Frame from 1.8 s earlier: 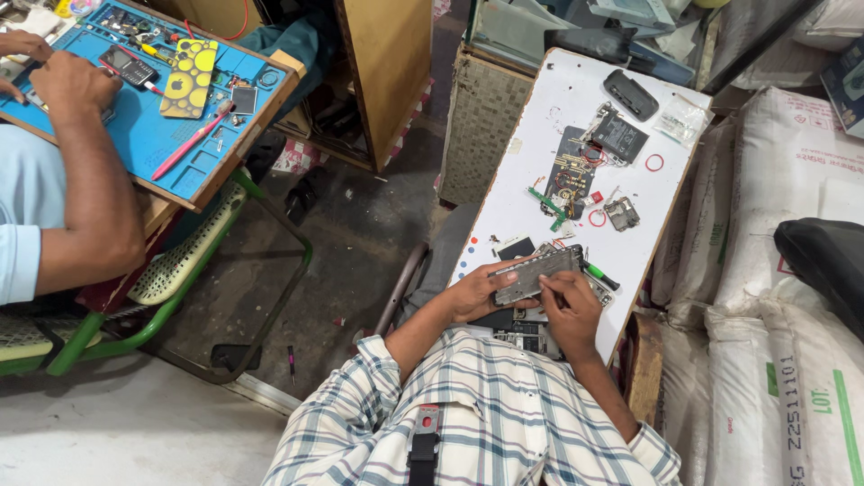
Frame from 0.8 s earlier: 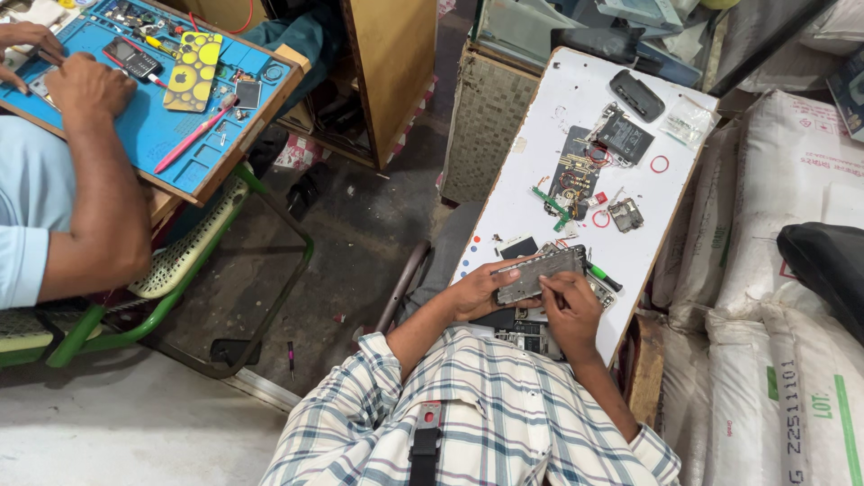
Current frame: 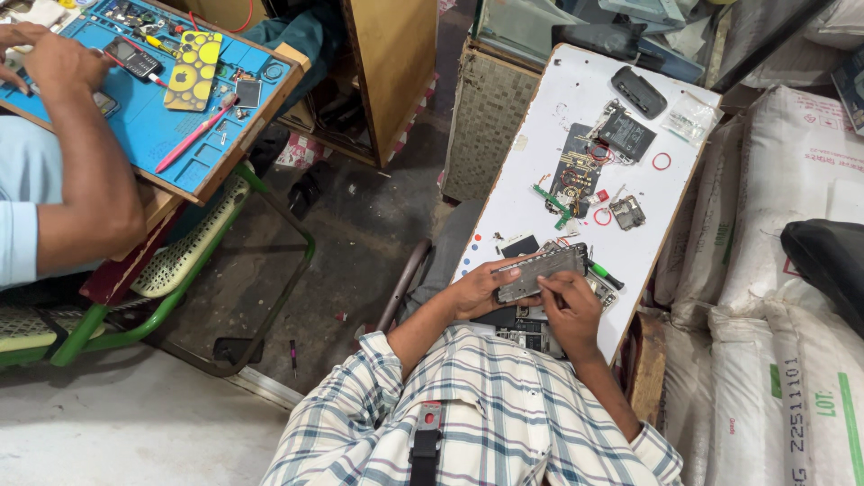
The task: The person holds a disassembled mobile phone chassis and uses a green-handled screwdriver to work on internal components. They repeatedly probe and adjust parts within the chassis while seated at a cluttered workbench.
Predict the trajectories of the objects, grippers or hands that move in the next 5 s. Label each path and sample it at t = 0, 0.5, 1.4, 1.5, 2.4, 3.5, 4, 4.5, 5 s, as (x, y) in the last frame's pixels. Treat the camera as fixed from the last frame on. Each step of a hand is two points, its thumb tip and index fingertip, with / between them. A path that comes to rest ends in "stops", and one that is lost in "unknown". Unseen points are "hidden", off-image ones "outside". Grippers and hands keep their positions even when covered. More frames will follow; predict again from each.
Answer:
right hand: (542, 287)/(540, 280) (542, 287)/(539, 280) (544, 284)/(542, 279) (547, 284)/(548, 279) (764, 445)/(696, 395) (832, 485)/outside (806, 473)/(767, 485) (769, 469)/outside (669, 443)/(617, 416)

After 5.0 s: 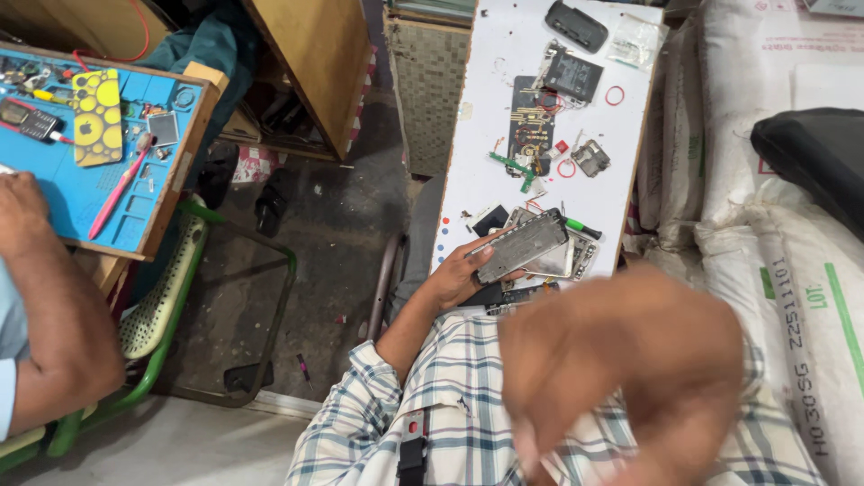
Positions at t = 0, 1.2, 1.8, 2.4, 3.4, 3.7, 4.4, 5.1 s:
left hand: (490, 246)/(513, 233) (476, 234)/(505, 231) stops
right hand: (623, 457)/(572, 425) (668, 247)/(675, 243) (665, 245)/(674, 249) (661, 245)/(672, 251) (653, 246)/(659, 248) (650, 244)/(652, 245) (655, 244)/(652, 242) (660, 245)/(654, 237)

